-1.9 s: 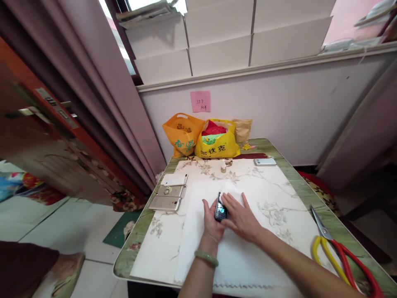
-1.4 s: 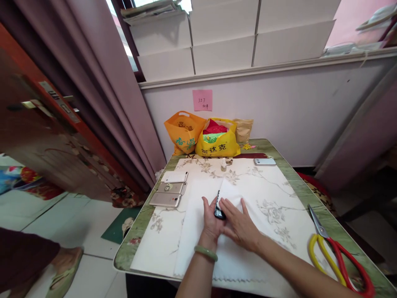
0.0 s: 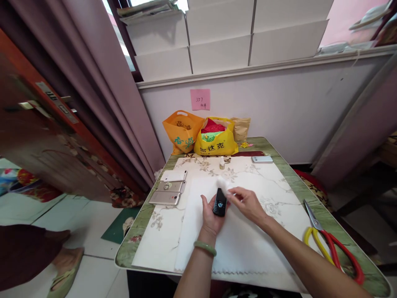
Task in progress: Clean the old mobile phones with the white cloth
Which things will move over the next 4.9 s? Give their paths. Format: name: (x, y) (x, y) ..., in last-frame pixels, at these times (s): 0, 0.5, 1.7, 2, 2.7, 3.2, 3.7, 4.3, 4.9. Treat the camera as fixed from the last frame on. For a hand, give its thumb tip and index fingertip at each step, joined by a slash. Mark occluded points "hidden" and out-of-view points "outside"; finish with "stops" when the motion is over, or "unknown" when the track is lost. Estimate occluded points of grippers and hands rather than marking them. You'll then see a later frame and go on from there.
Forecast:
left hand: (205, 195)/(221, 191) (204, 199)/(213, 192) (203, 195)/(219, 192) (202, 196)/(219, 191) (204, 194)/(222, 190) (203, 194)/(220, 190) (201, 195)/(215, 190) (201, 196)/(214, 188) (202, 194)/(217, 188)
right hand: (231, 193)/(228, 192) (207, 219)/(199, 202) (218, 213)/(213, 194) (220, 219)/(218, 196) (217, 210)/(217, 189) (227, 191)/(227, 182) (232, 188)/(234, 192) (208, 199)/(206, 186) (212, 196)/(210, 182)

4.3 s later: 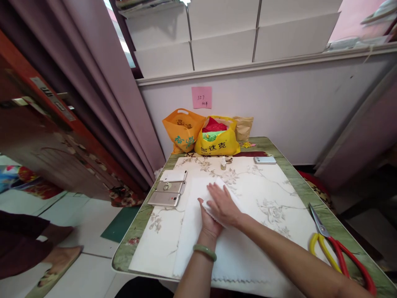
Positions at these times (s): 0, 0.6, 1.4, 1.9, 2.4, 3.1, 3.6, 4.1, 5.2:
black keypad phone: (219, 204) (219, 207) (219, 202) (218, 203) (213, 211) (215, 203) (221, 206) (219, 208) (219, 209)
white cloth: (230, 237) (230, 234) (233, 233) (235, 231) (228, 237) stops
left hand: (202, 198)/(215, 190) (203, 196)/(218, 190) (214, 197)/(220, 192) (213, 197)/(217, 192) (204, 196)/(216, 191) stops
right hand: (209, 202)/(207, 187) (213, 198)/(211, 183) (233, 189)/(233, 180) (244, 175)/(246, 175) (213, 201)/(208, 193) (227, 201)/(225, 195) (224, 189)/(225, 190) (220, 196)/(222, 198) (220, 199)/(224, 200)

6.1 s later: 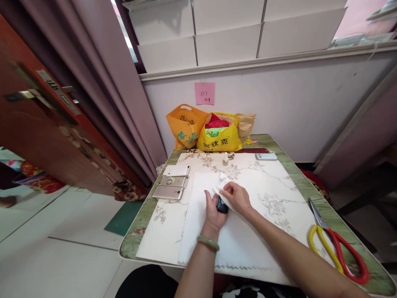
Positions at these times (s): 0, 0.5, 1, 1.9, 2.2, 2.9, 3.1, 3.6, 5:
black keypad phone: (222, 204) (225, 203) (224, 202) (232, 194) (234, 195) (220, 179) (224, 182) (236, 200) (224, 177)
white cloth: (231, 228) (233, 227) (232, 227) (237, 223) (238, 218) (234, 216) (235, 216) (239, 220) (235, 215)
left hand: (208, 189)/(226, 186) (223, 190)/(227, 184) (224, 193)/(224, 186) (232, 193)/(227, 187) (232, 190)/(231, 190) (218, 173)/(218, 181) (221, 176)/(219, 182) (238, 202)/(235, 204) (222, 177)/(223, 184)
right hand: (222, 191)/(225, 192) (224, 181)/(228, 182) (230, 183)/(227, 185) (240, 177)/(236, 187) (234, 180)/(231, 185) (231, 181)/(230, 187) (233, 179)/(232, 186) (235, 179)/(235, 184) (230, 183)/(231, 189)

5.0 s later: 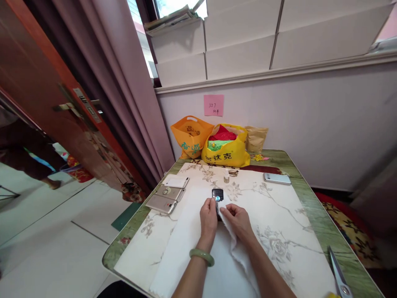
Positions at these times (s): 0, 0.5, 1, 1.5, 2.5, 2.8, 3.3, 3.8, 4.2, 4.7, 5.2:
black keypad phone: (218, 199) (225, 222) (212, 205) (232, 215) (223, 209) (224, 210) (226, 211) (224, 208) (227, 211) (221, 215) (206, 222)
white cloth: (222, 251) (224, 256) (221, 254) (229, 256) (226, 255) (227, 258) (226, 258) (227, 256) (229, 258) (230, 258) (219, 256)
left hand: (214, 199)/(216, 208) (227, 212)/(225, 214) (209, 198)/(208, 203) (241, 226)/(236, 226) (220, 202)/(220, 211) (221, 203)/(221, 213) (225, 206)/(225, 217) (218, 201)/(225, 213) (223, 203)/(229, 216) (218, 209)/(223, 211) (204, 204)/(220, 205)
right hand: (223, 209)/(224, 214) (226, 206)/(227, 211) (224, 206)/(224, 212) (239, 198)/(236, 204) (236, 200)/(232, 211) (230, 203)/(228, 209) (230, 202)/(231, 209) (225, 206)/(226, 205) (229, 204)/(230, 209) (248, 195)/(250, 211) (221, 211)/(219, 206)

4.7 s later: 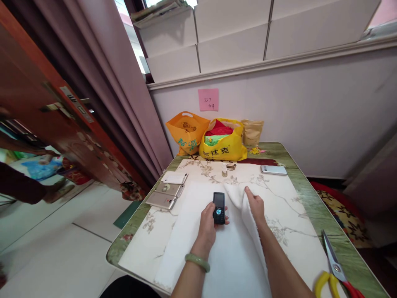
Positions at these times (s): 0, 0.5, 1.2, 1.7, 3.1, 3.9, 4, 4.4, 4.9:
black keypad phone: (219, 208) (205, 215) (209, 222) hidden (227, 204) (228, 205) (227, 204) (226, 204) (228, 206)
white cloth: (230, 247) (219, 246) (214, 250) (216, 253) (228, 242) (227, 244) (227, 244) (228, 246) (229, 248)
left hand: (216, 202)/(221, 204) (202, 198)/(217, 198) (200, 200)/(213, 205) unknown
right hand: (245, 187)/(247, 202) (219, 204)/(217, 199) (212, 217)/(215, 216) (214, 214)/(218, 215) (234, 192)/(234, 193) (236, 190)/(233, 198) (237, 190)/(233, 198) (229, 194)/(230, 203) (232, 193)/(230, 202)

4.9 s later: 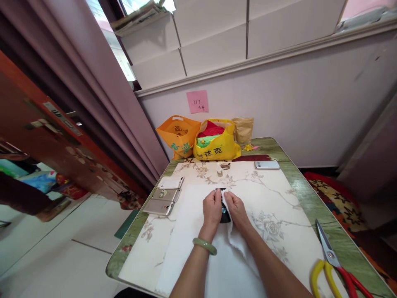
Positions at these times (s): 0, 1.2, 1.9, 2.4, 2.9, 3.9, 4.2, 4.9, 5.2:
black keypad phone: (223, 207) (225, 201) (220, 196) (219, 191) (219, 212) (227, 203) (217, 188) (211, 208) (208, 217)
white cloth: (226, 248) (225, 244) (225, 241) (224, 241) (220, 246) (228, 246) (225, 242) (218, 249) (216, 252)
left hand: (220, 190)/(221, 201) (228, 206)/(224, 209) (217, 189)/(217, 199) (219, 190)/(217, 196) (220, 204)/(218, 217) (223, 197)/(224, 211) (214, 190)/(218, 200) (200, 199)/(214, 198) (200, 201)/(213, 200)
right hand: (225, 193)/(225, 202) (236, 188)/(235, 196) (226, 194)/(222, 203) (229, 191)/(228, 200) (225, 195)/(228, 203) (233, 190)/(228, 198) (222, 196)/(221, 204) (224, 199)/(219, 198) (213, 208)/(211, 204)

